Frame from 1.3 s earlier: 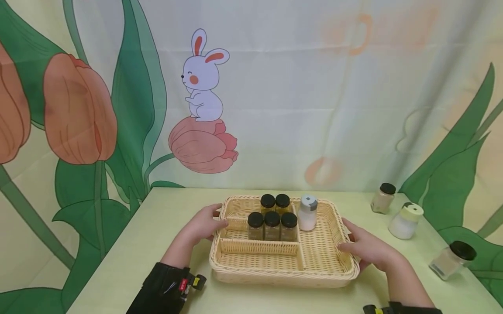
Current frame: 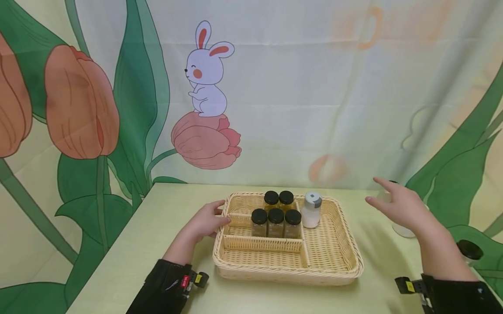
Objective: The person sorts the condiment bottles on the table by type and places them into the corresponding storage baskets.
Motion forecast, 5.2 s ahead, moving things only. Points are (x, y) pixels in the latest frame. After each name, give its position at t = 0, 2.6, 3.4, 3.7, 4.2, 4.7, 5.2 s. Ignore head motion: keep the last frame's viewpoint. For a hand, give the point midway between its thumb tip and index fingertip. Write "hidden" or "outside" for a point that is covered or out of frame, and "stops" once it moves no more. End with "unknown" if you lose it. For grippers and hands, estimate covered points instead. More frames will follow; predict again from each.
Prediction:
white shaker with pale yellow lid: (406, 229) hidden (404, 211) (401, 206) (393, 197) (383, 192) (368, 194)

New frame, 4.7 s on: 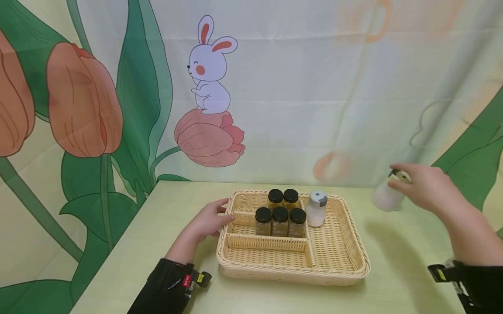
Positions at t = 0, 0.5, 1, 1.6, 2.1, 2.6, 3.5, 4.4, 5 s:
white shaker with pale yellow lid: (391, 192) (376, 194) (361, 199) (344, 207) (335, 212) (331, 216) (321, 223) (319, 227) (319, 227)
right hand: (383, 172) (366, 174) (352, 181) (335, 190) (326, 196) (321, 201) (312, 210) (311, 214) (312, 214)

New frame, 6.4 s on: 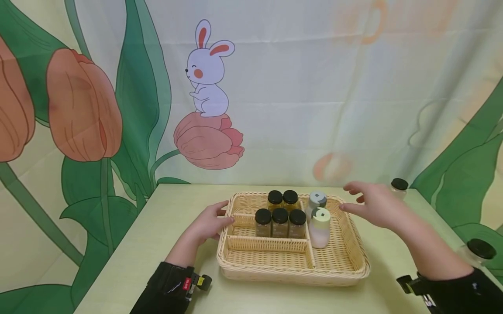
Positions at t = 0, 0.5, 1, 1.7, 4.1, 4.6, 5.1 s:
black-lidded glass jar of pale seasoning: (475, 255) (475, 255) (475, 255) (475, 255) hidden hidden (444, 240)
right hand: (337, 198) (355, 196) (377, 198) (412, 209) unknown

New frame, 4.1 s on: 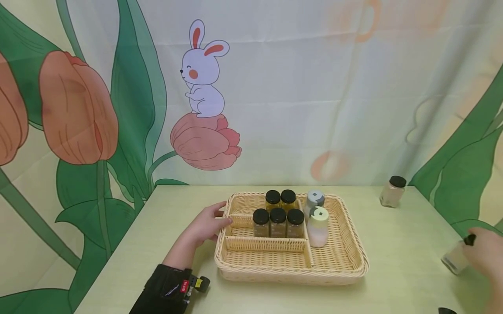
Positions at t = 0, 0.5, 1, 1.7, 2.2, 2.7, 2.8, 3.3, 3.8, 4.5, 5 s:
black-lidded glass jar of pale seasoning: hidden hidden (440, 238) (419, 228) (404, 225) (391, 227) (388, 229) (371, 225) (352, 220) (320, 226) (301, 234)

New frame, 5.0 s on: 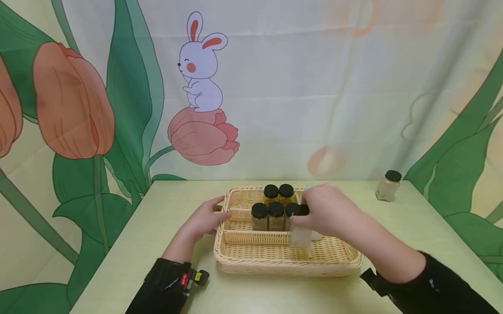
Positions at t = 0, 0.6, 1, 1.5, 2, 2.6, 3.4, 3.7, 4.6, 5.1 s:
black-lidded glass jar of pale seasoning: (300, 227) (279, 235) (277, 239) stops
right hand: (300, 216) (277, 227) (273, 231) (273, 233) (271, 234) (271, 235) (283, 191) (297, 174) (342, 152) (362, 155)

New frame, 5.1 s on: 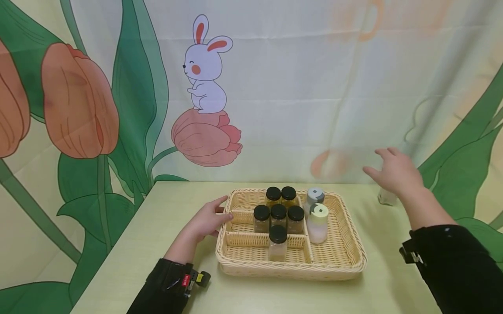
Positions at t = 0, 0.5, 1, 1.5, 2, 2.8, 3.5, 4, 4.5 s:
right hand: (365, 158) (380, 167) (386, 176) (381, 184) (383, 185) (384, 188) (382, 189) (377, 188) (369, 180)

